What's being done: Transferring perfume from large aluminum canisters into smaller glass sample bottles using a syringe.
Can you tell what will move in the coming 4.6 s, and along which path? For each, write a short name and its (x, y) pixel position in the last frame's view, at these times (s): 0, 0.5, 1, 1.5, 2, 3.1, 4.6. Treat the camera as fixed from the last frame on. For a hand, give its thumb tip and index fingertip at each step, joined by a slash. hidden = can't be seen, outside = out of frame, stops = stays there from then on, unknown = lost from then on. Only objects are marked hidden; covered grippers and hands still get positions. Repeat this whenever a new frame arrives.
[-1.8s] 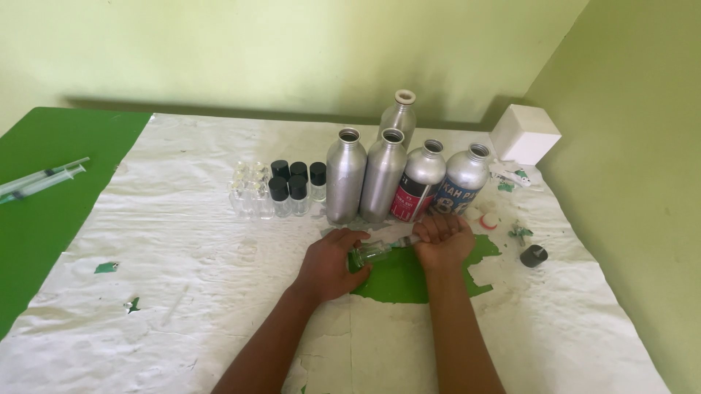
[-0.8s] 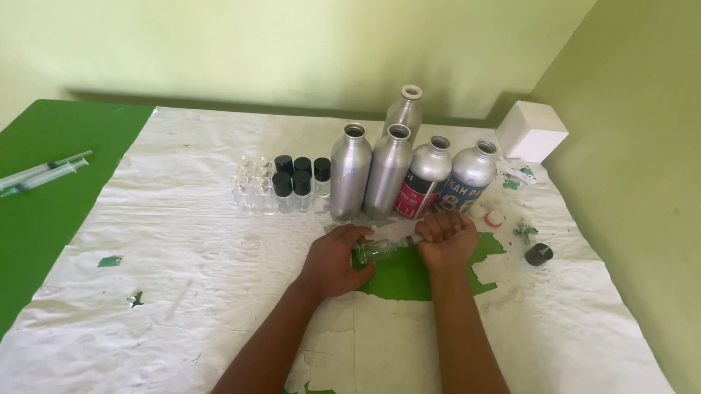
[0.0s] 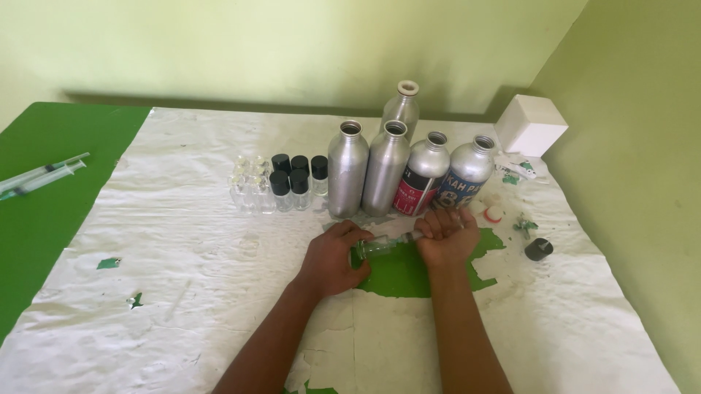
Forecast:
right hand: (465, 207)/(460, 219) (464, 208)/(456, 199) stops

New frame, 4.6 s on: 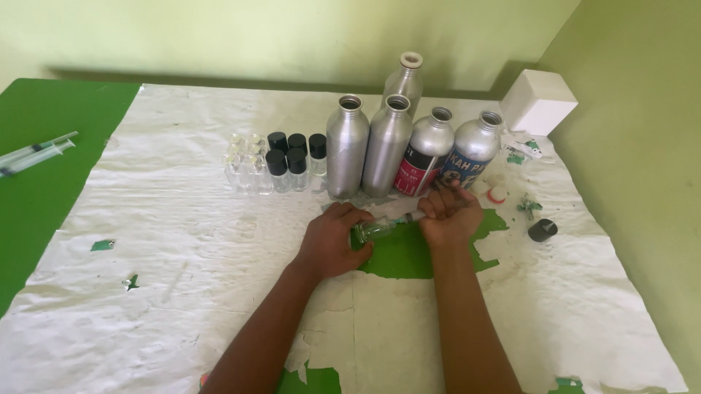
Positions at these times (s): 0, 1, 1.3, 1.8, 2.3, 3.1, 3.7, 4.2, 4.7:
plastic syringe with green needle hub: (440, 209) (440, 208) (440, 207) (440, 207) (442, 209) (467, 210) (464, 199) (459, 202) (456, 212)
right hand: (463, 187)/(460, 181) (462, 188)/(461, 181) (462, 187)/(462, 180) (462, 188)/(463, 182) (464, 189)/(462, 182) (489, 195)/(490, 195) (486, 193)/(477, 181) (478, 187)/(473, 180) (476, 186)/(470, 183)

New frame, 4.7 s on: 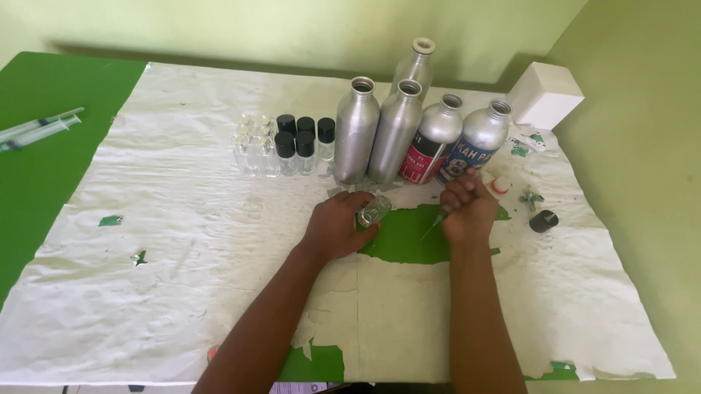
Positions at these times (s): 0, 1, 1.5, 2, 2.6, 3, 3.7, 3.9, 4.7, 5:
plastic syringe with green needle hub: (459, 199) (467, 203) (471, 206) (474, 206) (466, 206) (468, 205) (574, 77) (563, 61) (512, 51) (512, 53)
left hand: (376, 226)/(371, 201) (380, 231)/(376, 207) (381, 232)/(379, 211) (379, 235)/(380, 212) (379, 235)/(381, 213) (380, 234)/(379, 212) (378, 234)/(379, 208) (379, 232)/(382, 207) stops
right hand: (480, 174)/(475, 171) (507, 186)/(491, 197) (507, 191)/(496, 205) (509, 192)/(500, 204) (492, 186)/(490, 190) (499, 188)/(493, 185) (649, 64)/(630, 46) (632, 40)/(611, 29) (573, 19)/(542, 30) (569, 20)/(539, 24)

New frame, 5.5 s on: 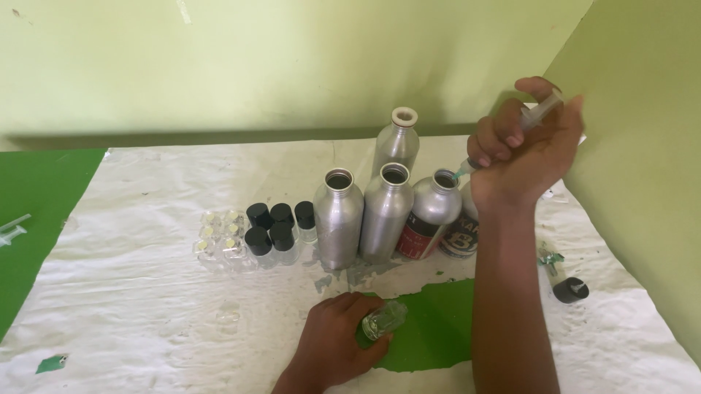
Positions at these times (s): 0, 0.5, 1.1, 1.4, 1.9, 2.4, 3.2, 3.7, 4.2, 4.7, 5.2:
plastic syringe with green needle hub: (510, 132) (519, 145) (521, 147) (525, 146) (483, 123) (476, 128) stops
right hand: (580, 101)/(529, 91) (596, 107)/(546, 95) (593, 112)/(557, 97) (593, 113)/(561, 101) (524, 91)/(489, 84) (506, 91)/(483, 97) (513, 88)/(476, 99) (522, 88)/(483, 75) (500, 89)/(469, 88) (507, 90)/(471, 88) (522, 89)/(477, 85)

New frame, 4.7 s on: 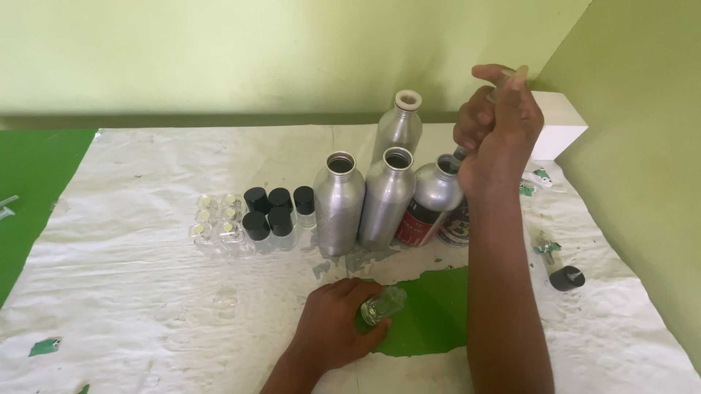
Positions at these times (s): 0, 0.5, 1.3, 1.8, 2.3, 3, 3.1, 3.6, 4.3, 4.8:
right hand: (520, 75)/(481, 72) (535, 74)/(488, 69) (545, 76)/(499, 65) (544, 76)/(500, 62) (519, 72)/(496, 74) (514, 73)/(481, 73) (515, 73)/(480, 79) (526, 77)/(485, 82) (548, 78)/(503, 56) (550, 78)/(504, 51)

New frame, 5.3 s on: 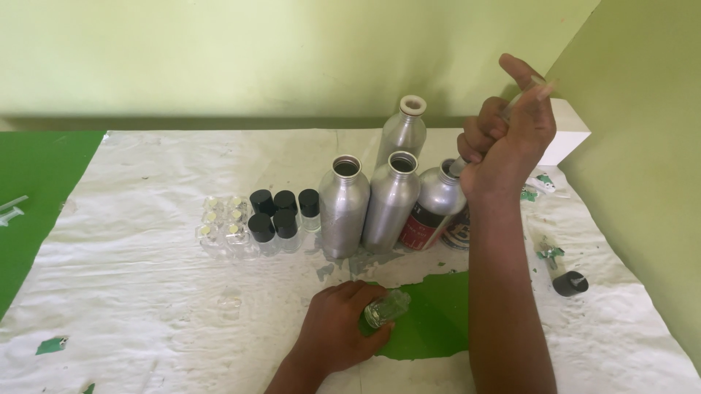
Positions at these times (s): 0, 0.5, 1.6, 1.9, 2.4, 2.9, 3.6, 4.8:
plastic syringe with green needle hub: (494, 127) (558, 135) (485, 273) (488, 272) (489, 274) (475, 280) (461, 281) (465, 278)
right hand: (554, 85)/(507, 61) (661, 111)/(624, 55) (531, 255)/(520, 273) (530, 255)/(521, 273) (534, 254)/(523, 273) (523, 250)/(510, 274) (507, 246)/(493, 275) (509, 252)/(500, 279)

